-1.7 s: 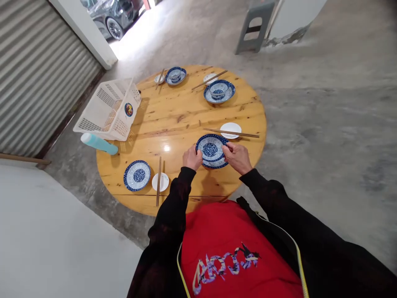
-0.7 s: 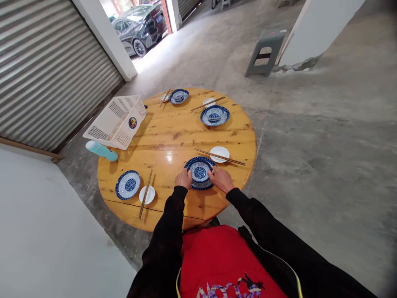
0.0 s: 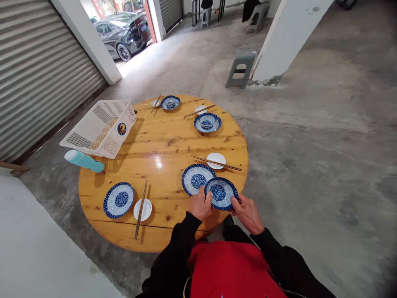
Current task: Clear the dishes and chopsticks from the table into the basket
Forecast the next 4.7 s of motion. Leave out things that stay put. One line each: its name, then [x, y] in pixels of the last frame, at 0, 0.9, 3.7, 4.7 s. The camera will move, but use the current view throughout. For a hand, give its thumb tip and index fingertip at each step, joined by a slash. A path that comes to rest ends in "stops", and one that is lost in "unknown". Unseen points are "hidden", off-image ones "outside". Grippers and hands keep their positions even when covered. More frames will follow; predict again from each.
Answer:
blue patterned bowl: [221, 194] [311, 144] [224, 98] [210, 75]
right hand: [230, 196]/[231, 204] [325, 143]/[329, 150] [227, 92]/[230, 97] [211, 72]/[214, 73]

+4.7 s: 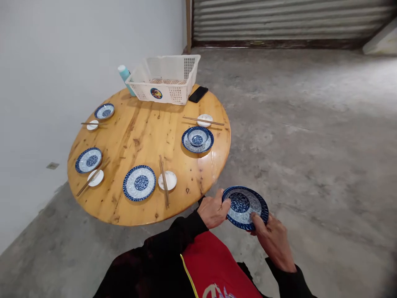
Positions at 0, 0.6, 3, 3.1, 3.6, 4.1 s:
blue patterned bowl: [244, 207] [208, 132] [263, 118] [284, 108] [286, 80] [232, 49]
left hand: [229, 199]/[226, 193] [198, 139]/[194, 138] [253, 123]/[240, 124] [271, 115]/[257, 117] [276, 87]/[261, 94] [231, 55]/[215, 71]
right hand: [252, 212]/[253, 221] [216, 135]/[218, 139] unknown

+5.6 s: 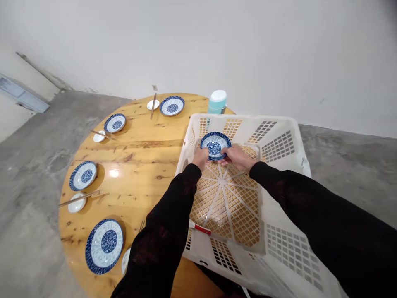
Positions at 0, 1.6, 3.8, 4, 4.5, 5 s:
left hand: [207, 147]/[205, 147] [158, 272]/[163, 262] unknown

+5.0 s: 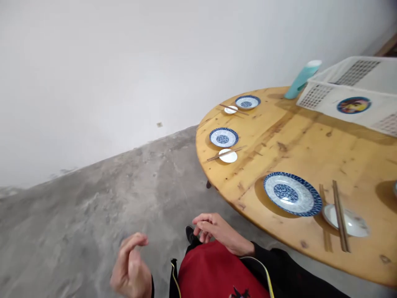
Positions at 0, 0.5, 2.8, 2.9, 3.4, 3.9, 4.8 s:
blue patterned plate: [247, 103] [247, 103] [260, 96] [260, 99] [227, 133] [225, 141] [227, 137]
left hand: [138, 248]/[145, 241] [177, 162]/[180, 167] unknown
right hand: [195, 223]/[197, 226] [178, 174]/[179, 181] [258, 97]/[255, 99] [257, 99]/[253, 101] [223, 133]/[219, 133] [220, 142]/[215, 143] [222, 142]/[220, 142]

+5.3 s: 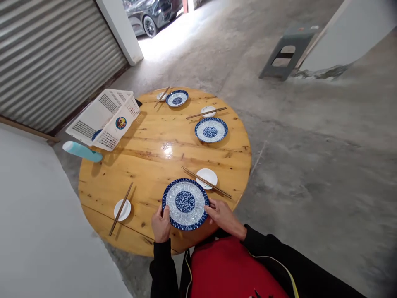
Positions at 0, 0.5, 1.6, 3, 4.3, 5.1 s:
blue patterned plate: [185, 204] [230, 175] [226, 125] [214, 132] [228, 101] [227, 66]
left hand: [168, 204]/[169, 211] [206, 180]/[205, 190] [216, 141]/[221, 143] [209, 142]/[205, 147] [219, 111]/[223, 116] [222, 79]/[226, 80]
right hand: [204, 206]/[208, 210] [255, 177]/[258, 183] [239, 115]/[244, 118] [224, 123]/[218, 124] [231, 89]/[237, 94] [231, 54]/[236, 57]

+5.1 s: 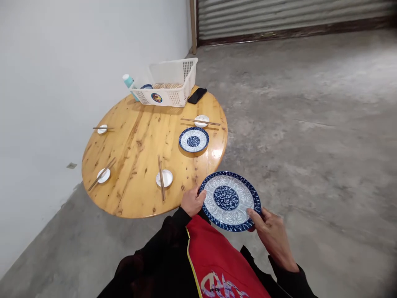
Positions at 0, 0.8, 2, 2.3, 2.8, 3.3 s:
blue patterned plate: [229, 200] [201, 141] [197, 145] [196, 143] [195, 142] [224, 117]
left hand: [203, 191]/[203, 196] [185, 146]/[184, 147] [181, 148]/[180, 147] [182, 148]/[180, 148] [182, 147]/[184, 150] [208, 123]/[209, 129]
right hand: [247, 208]/[251, 219] [210, 137]/[217, 142] [207, 141]/[207, 139] [205, 137]/[206, 139] [203, 135]/[207, 140] [235, 106]/[238, 114]

